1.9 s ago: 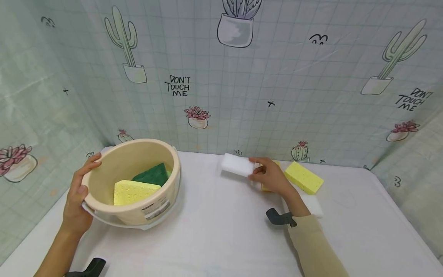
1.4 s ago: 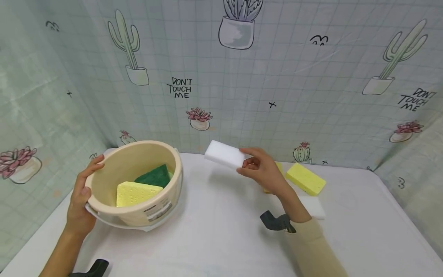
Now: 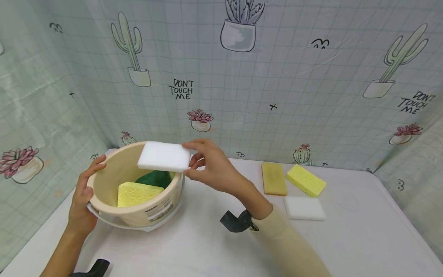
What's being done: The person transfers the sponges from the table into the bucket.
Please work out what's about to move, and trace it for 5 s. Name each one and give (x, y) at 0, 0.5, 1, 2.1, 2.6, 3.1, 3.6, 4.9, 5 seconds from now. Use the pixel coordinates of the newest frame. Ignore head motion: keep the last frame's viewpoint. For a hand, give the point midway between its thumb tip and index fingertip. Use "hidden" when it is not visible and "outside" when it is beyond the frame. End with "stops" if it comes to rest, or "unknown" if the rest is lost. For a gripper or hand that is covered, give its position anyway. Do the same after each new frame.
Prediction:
white foam sponge: (164, 156) (152, 160) (149, 166) (145, 168) (149, 177) stops
right hand: (183, 160) (167, 160) (159, 163) (155, 165) (154, 165) (173, 159) (208, 154) (262, 178) (265, 179)

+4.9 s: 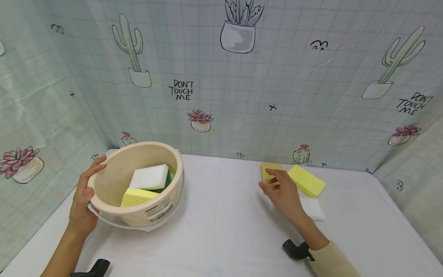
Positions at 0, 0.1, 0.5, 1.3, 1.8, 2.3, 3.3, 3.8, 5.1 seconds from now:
mustard yellow sponge: (272, 172) (272, 172) (272, 172) (272, 172) (276, 177) (274, 176) (262, 172) (256, 164) (222, 150)
right hand: (261, 179) (265, 179) (273, 181) (274, 185) (274, 184) (274, 187) (269, 183) (261, 177) (229, 163)

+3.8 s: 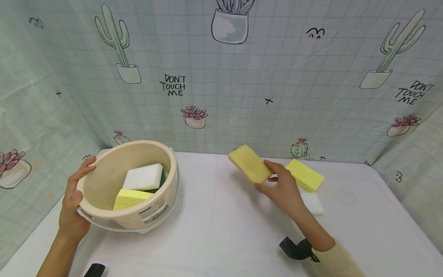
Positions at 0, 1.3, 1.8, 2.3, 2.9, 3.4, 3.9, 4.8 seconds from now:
mustard yellow sponge: (250, 164) (211, 152) (188, 154) (162, 157) (146, 161) (142, 163) (136, 166) (136, 176)
right hand: (259, 174) (225, 160) (202, 162) (178, 163) (161, 163) (155, 162) (147, 165) (141, 170)

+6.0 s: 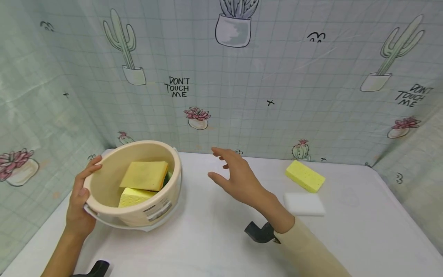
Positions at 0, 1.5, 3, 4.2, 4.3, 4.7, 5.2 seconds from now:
bright yellow porous sponge: (305, 176) (305, 176) (305, 175) (301, 171) (301, 171) (294, 167) (285, 161)
right hand: (209, 162) (294, 170) (310, 179) (309, 175) (308, 174) (302, 171) (295, 165)

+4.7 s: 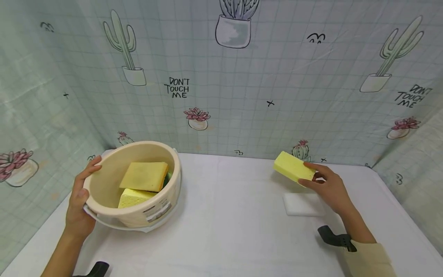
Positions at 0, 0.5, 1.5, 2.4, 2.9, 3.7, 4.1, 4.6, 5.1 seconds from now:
bright yellow porous sponge: (294, 168) (285, 161) (267, 151) (235, 150) (215, 153) (180, 155) (163, 160) (147, 168) (140, 170)
right hand: (302, 171) (295, 165) (275, 156) (242, 155) (222, 158) (190, 161) (173, 166) (157, 173) (150, 173)

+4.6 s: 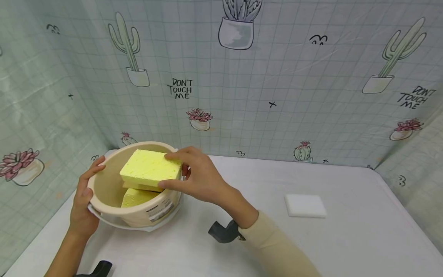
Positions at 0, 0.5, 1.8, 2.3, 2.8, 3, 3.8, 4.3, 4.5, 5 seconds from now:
bright yellow porous sponge: (150, 168) (144, 170) (133, 187) (135, 191) stops
right hand: (161, 173) (153, 173) (135, 179) (146, 175) (171, 172) (189, 172) (250, 169) (280, 177) (288, 178) (299, 186)

